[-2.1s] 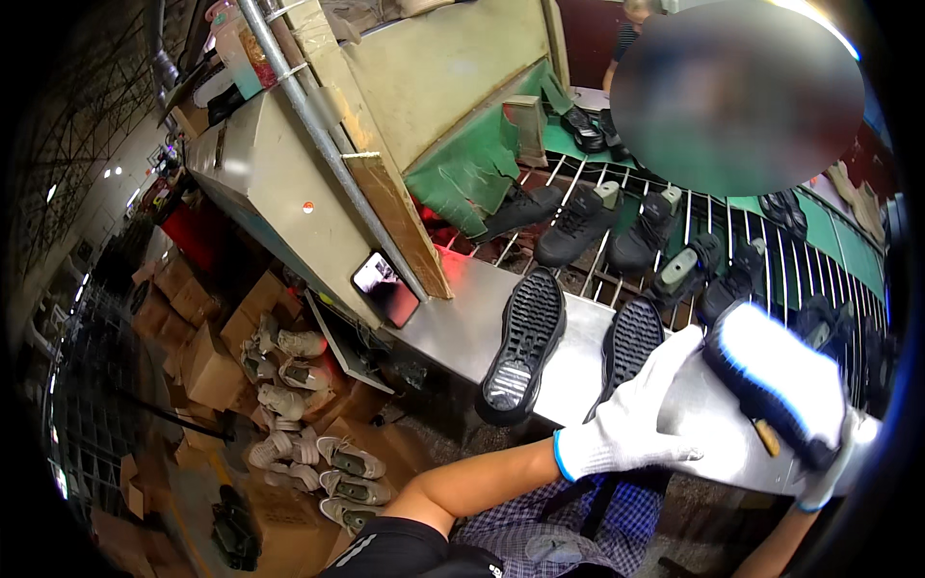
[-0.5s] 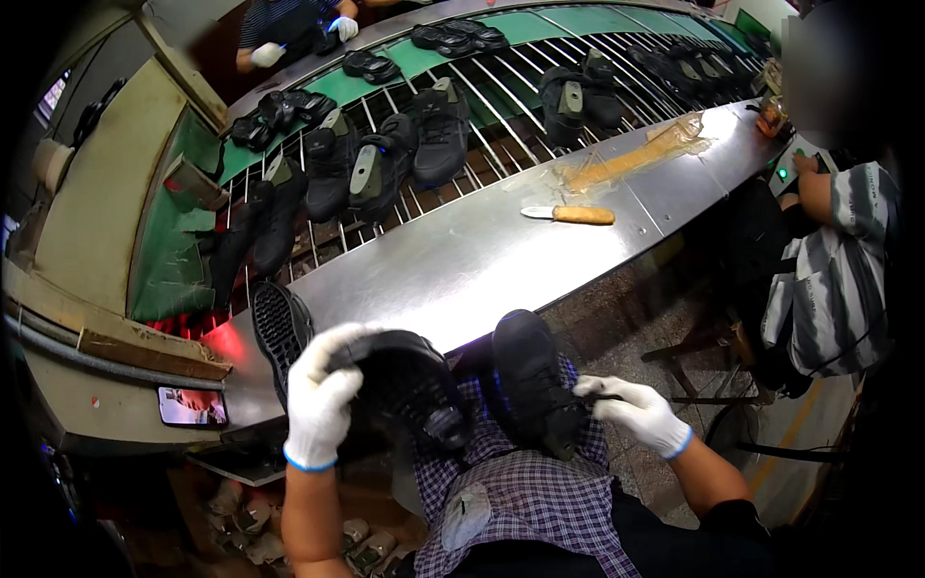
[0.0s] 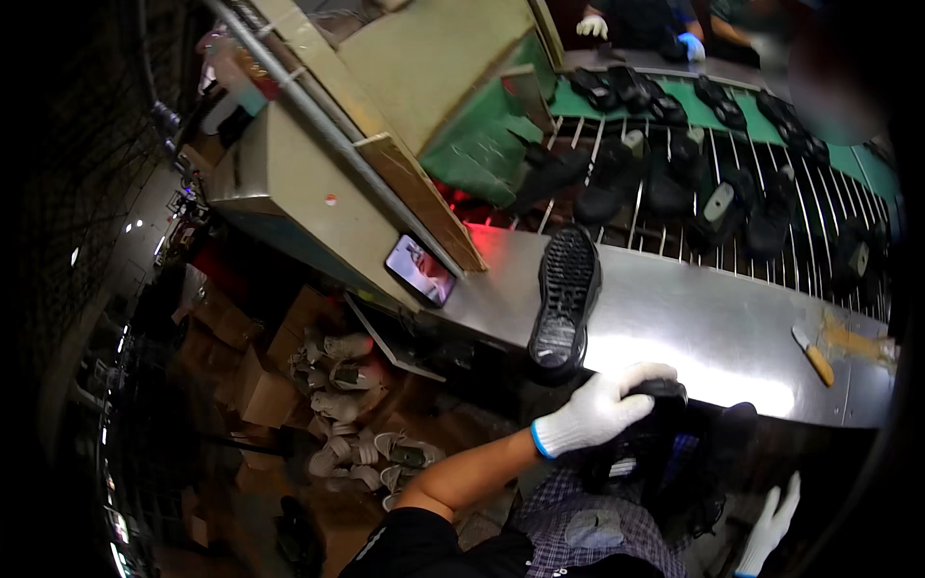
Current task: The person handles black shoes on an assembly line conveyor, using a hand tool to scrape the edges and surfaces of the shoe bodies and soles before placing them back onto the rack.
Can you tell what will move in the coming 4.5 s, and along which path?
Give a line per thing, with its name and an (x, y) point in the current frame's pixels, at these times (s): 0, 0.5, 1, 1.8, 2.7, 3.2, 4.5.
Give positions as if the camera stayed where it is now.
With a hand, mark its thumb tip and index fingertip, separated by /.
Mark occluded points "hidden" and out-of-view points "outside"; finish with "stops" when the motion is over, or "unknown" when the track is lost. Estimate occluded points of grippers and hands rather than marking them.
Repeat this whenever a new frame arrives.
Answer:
black shoe upper on a last: (711, 470) (717, 465) (687, 493) (698, 477) (602, 488) (628, 494) (609, 475)
black rubber sole: (639, 431) (643, 435) (688, 435) (689, 439) (628, 437) (649, 446) (631, 432)
left hand: (641, 408)/(668, 374) (651, 379)/(654, 326) (696, 429)/(712, 391) (692, 475)/(725, 405) (589, 416)/(583, 385) (623, 427)/(616, 381) (604, 391)/(606, 371)
right hand: (770, 495)/(789, 479) (734, 455)/(726, 440) (718, 488)/(686, 475) (714, 484)/(682, 468) (646, 469)/(664, 433) (654, 419)/(639, 385) (631, 507)/(645, 461)

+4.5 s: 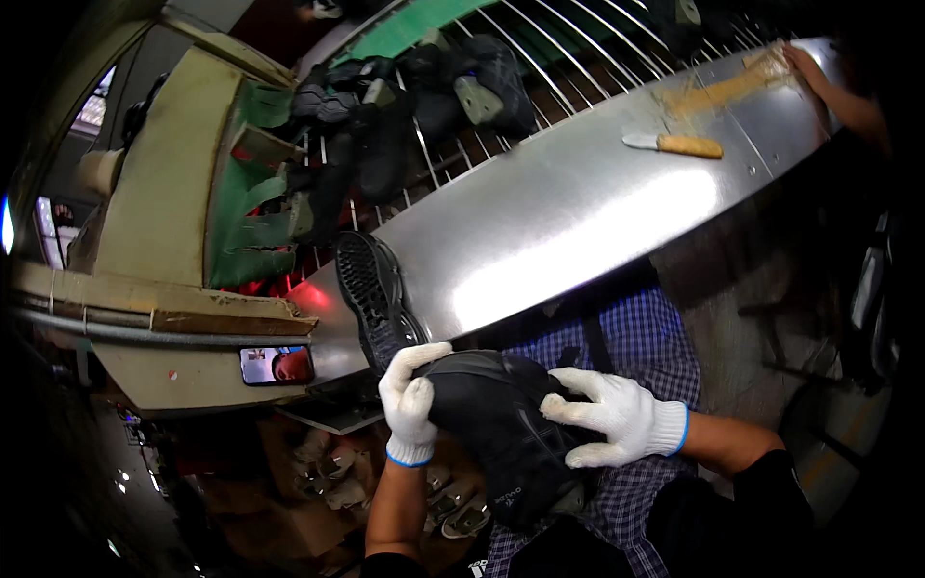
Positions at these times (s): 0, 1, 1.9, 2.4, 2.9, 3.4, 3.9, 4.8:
black shoe upper on a last: (509, 441) (622, 386) (606, 408) (620, 410) (621, 408) (609, 405) (632, 368) (592, 400)
black rubber sole: (513, 379) (583, 360) (571, 376) (581, 372) (582, 377) (568, 373) (576, 363) (576, 407)
left hand: (429, 379)/(440, 346) (577, 340)/(560, 306) (594, 296)/(594, 272) (590, 382)/(577, 323) (593, 404)/(594, 341) (576, 367)/(562, 337) (552, 337)/(562, 324) (598, 292)/(616, 306)
right hand: (568, 447)/(543, 401) (623, 284)/(598, 238) (620, 360)/(603, 270) (646, 365)/(619, 282) (644, 359)/(619, 284) (627, 363)/(616, 236) (688, 348)/(666, 242) (601, 406)/(607, 322)

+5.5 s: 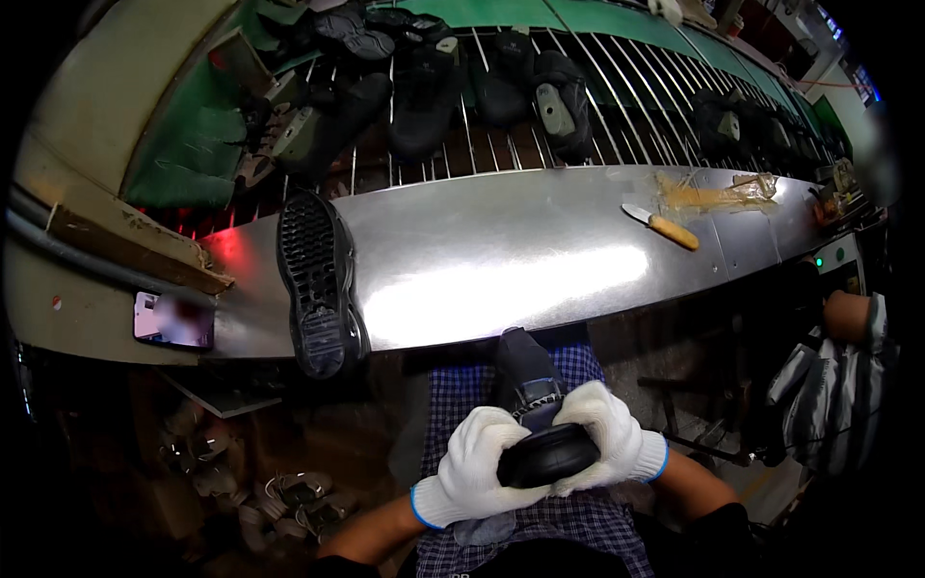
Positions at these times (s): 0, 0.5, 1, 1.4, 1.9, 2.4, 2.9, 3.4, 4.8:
black shoe upper on a last: (535, 402) (529, 399) (549, 399) (613, 326) (622, 224) (490, 205) (427, 268) (536, 304) (520, 264)
black rubber sole: (546, 457) (538, 442) (566, 384) (697, 292) (660, 196) (535, 163) (454, 227) (530, 259) (512, 212)
wooden-handled knife: (662, 227) (662, 227) (662, 227) (662, 227) (662, 227) (662, 227) (682, 227) (602, 320) (557, 247)
left hand: (549, 475)/(528, 432) (545, 459)/(510, 413) (522, 445)/(520, 335) (613, 426)/(548, 286) (635, 256)/(581, 149) (476, 184)/(399, 137) (368, 286)/(318, 265) (514, 349)/(466, 322) (507, 322)/(464, 216)
right hand: (549, 492)/(557, 417) (551, 478)/(552, 401) (559, 416)/(562, 339) (680, 279)/(655, 215) (645, 152)/(633, 130) (513, 159)/(536, 92) (694, 252)/(689, 223) (625, 351)/(621, 306) (553, 264)/(563, 246)

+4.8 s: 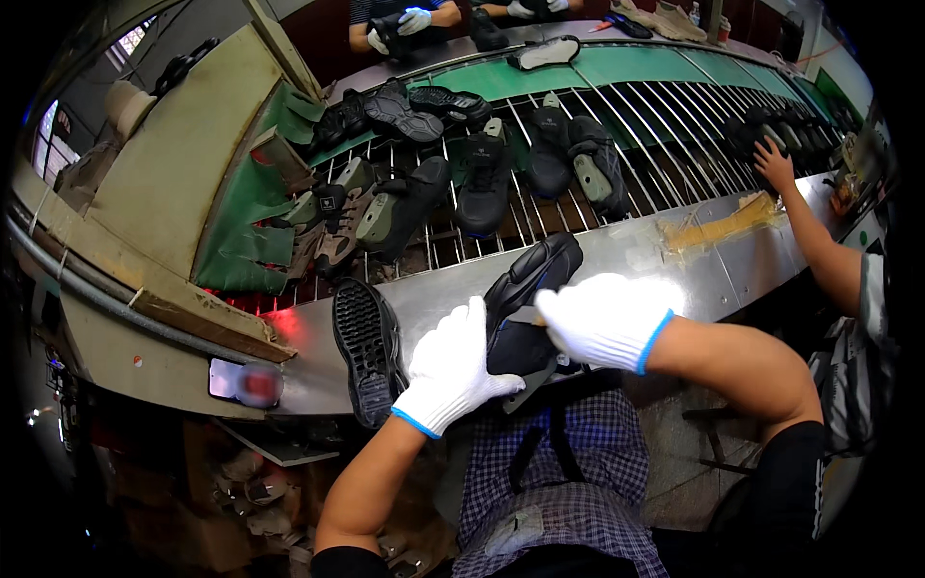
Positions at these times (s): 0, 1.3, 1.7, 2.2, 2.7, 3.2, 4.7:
black shoe upper on a last: (523, 332) (530, 334) (528, 332) (538, 335) (573, 328) (521, 327) (668, 374)
black rubber sole: (513, 289) (523, 281) (518, 280) (527, 286) (549, 303) (503, 293) (690, 337)
wooden-handled knife: (546, 318) (569, 312) (557, 306) (569, 297) (675, 277) (704, 279) (704, 279)
left hand: (516, 382)/(473, 297) (531, 344)/(492, 260) (502, 310)/(491, 261) (525, 310)/(516, 262) (547, 384)/(512, 350) (514, 361)/(452, 346) (684, 434)/(705, 404)
right hand: (549, 331)/(560, 313) (566, 324)/(587, 314) (546, 319)/(563, 318) (572, 314)/(586, 312) (661, 295)/(673, 285) (588, 308)/(571, 247) (728, 377)/(736, 349)

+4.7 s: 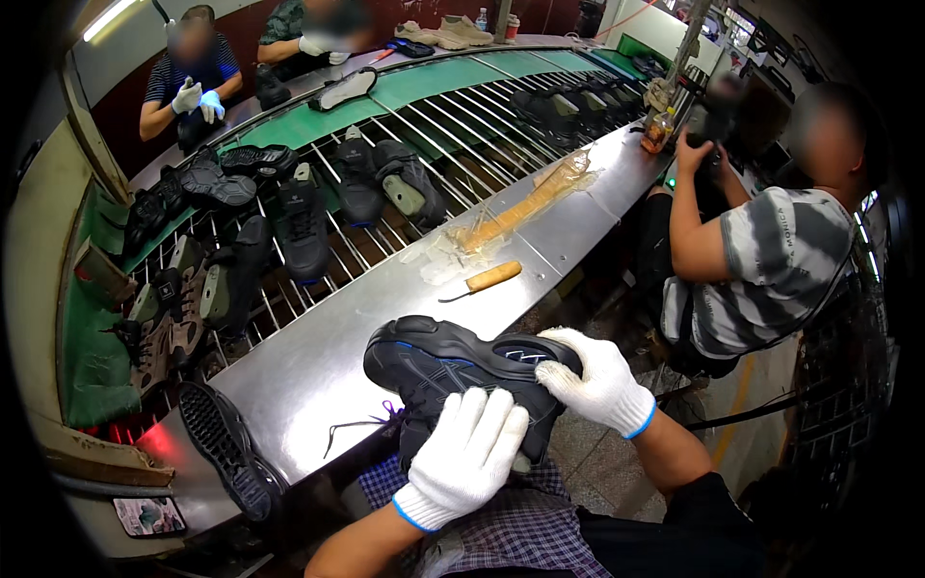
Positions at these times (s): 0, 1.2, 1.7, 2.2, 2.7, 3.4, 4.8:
black shoe upper on a last: (465, 393) (377, 367) (379, 378) (375, 361) (379, 369) (362, 371) (370, 495)
black rubber sole: (474, 351) (369, 328) (346, 354) (341, 344) (348, 351) (332, 354) (403, 478)
wooden-handled knife: (483, 280) (485, 287) (394, 363) (375, 361) (371, 364) (478, 289) (478, 289)
left hand: (512, 440)/(516, 409) (347, 369)/(313, 309) (371, 406)/(312, 343) (362, 394)/(314, 336) (363, 404)/(323, 340) (341, 426)/(274, 401) (298, 427)/(306, 411)
right hand: (537, 371)/(539, 339) (494, 298)/(488, 281) (406, 372)/(417, 361) (377, 368)/(397, 357) (379, 373)/(391, 365) (397, 280)/(402, 253) (418, 510)/(389, 467)

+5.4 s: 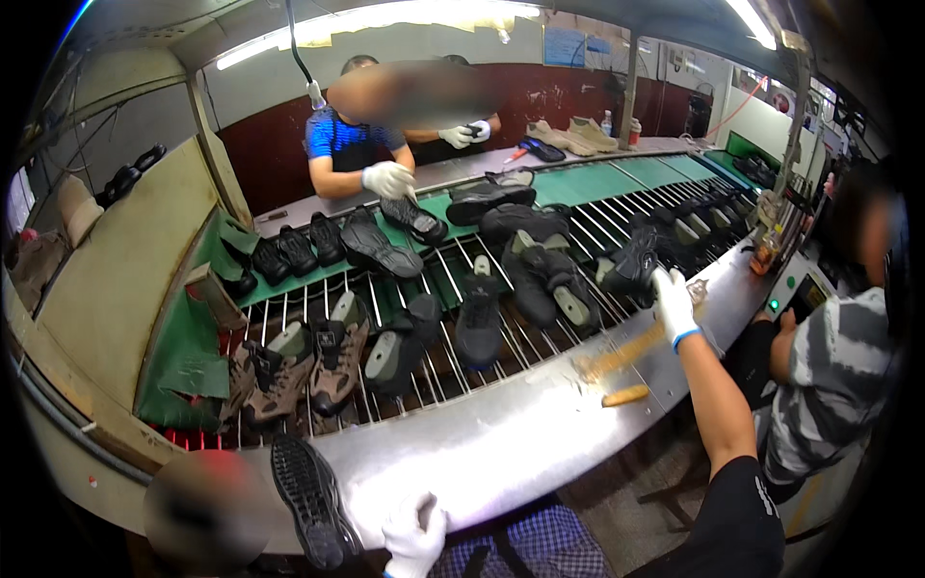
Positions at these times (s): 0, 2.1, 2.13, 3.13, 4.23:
black rubber sole: (314, 500) (496, 544) (496, 544) (463, 526) outside
black shoe upper on a last: (568, 293) outside outside outside outside
left hand: (436, 511)/(428, 500) outside/(490, 524) outside/(489, 524) (464, 574)/(439, 523) outside/(362, 558)
right hand: (646, 283)/(644, 272) (544, 556)/(528, 556) (543, 557)/(529, 556) (498, 563)/(490, 555) outside/(430, 560)

